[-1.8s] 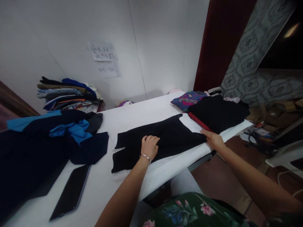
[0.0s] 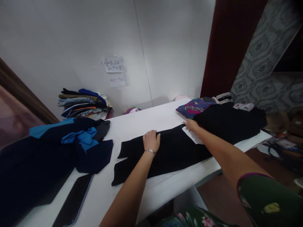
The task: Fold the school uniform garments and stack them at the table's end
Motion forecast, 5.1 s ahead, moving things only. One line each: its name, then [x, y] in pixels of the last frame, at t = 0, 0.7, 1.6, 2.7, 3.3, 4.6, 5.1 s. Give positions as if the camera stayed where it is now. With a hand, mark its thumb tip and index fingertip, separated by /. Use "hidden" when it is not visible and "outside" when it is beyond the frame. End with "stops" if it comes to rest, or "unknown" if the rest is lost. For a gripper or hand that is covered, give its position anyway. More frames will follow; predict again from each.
white top with black sleeves: [162, 153] [163, 153] [164, 153] [164, 154] [166, 152] [171, 153] [165, 153]
left hand: [159, 135]/[158, 132] [167, 144]/[160, 137] [167, 144]/[160, 137] [166, 144]/[161, 138] [167, 144]/[161, 138] [131, 152]/[123, 150] [128, 153]/[124, 155]
right hand: [183, 122]/[183, 120] [189, 126]/[190, 125] [184, 130]/[183, 126] [197, 144]/[195, 139] [171, 143]/[169, 134] [174, 144]/[174, 137] [158, 154]/[157, 143]

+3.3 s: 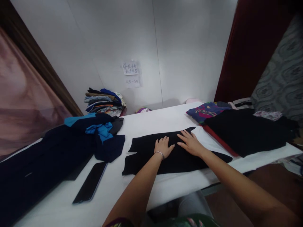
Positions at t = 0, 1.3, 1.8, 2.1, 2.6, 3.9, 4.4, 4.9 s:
white top with black sleeves: [173, 153] [178, 154] [172, 153] [169, 154] [168, 152] [174, 151] [188, 145] [198, 145]
left hand: [174, 145]/[169, 138] [140, 148]/[133, 145] [137, 148]/[133, 150] [136, 149]/[132, 148] [160, 146]/[158, 144] [141, 143]/[143, 144] [185, 122]/[183, 121] [207, 131]/[205, 130]
right hand: [178, 144]/[177, 136] [181, 146]/[181, 139] [165, 153]/[165, 143] [165, 152]/[165, 142] [170, 149]/[169, 141] [163, 152]/[162, 143] [178, 144]/[174, 138] [204, 156]/[200, 149]

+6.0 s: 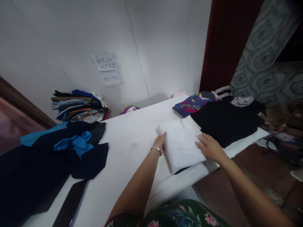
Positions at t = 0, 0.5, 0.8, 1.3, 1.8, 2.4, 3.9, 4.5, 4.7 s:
white top with black sleeves: [182, 144] [168, 148] [157, 156] [160, 155] [160, 156] [161, 156] [160, 156] [159, 158] [157, 158]
right hand: [196, 144]/[196, 137] [185, 149]/[185, 142] [172, 156]/[171, 145] [156, 134]/[159, 129] [174, 135]/[175, 132] [180, 150]/[179, 142] [158, 138]/[159, 131] [168, 139]/[169, 134] [175, 144]/[175, 139]

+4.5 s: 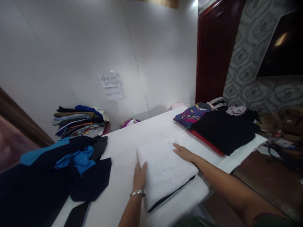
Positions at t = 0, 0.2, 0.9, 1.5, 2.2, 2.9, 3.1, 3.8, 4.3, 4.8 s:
white top with black sleeves: [166, 170] [165, 170] [167, 167] [168, 167] [166, 171] [168, 168] [171, 158] [195, 91] [193, 105] [192, 105]
right hand: [173, 150]/[173, 144] [181, 154]/[180, 149] [198, 187]/[192, 190] [182, 171]/[170, 174] [176, 173]/[171, 171] [180, 168]/[174, 167] [182, 160]/[176, 158] [198, 103]/[196, 102] [197, 111]/[198, 111] [196, 110]/[198, 103]

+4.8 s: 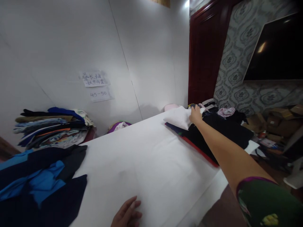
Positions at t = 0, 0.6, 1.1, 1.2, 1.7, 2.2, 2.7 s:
white top with black sleeves: [182, 117] [184, 119] [136, 151] stops
navy and light blue uniform top: [31, 192] [31, 192] [31, 192] [31, 192] [31, 192] [31, 192] outside
left hand: [137, 200]/[136, 198] [136, 202]/[137, 200] [136, 204]/[138, 200] [139, 205]/[139, 201] [146, 212]/[146, 207] [95, 207]/[96, 202] [44, 217]/[39, 217]
right hand: [189, 115]/[190, 107] [186, 119]/[189, 122] [186, 128]/[190, 126] [187, 131]/[191, 129] unknown

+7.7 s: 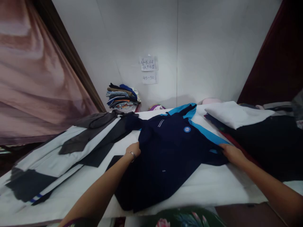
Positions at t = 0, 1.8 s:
navy and light blue uniform top: [168, 154] [164, 165]
left hand: [140, 152]/[140, 148] [135, 154]/[134, 159]
right hand: [221, 149]/[217, 147] [201, 169]/[194, 175]

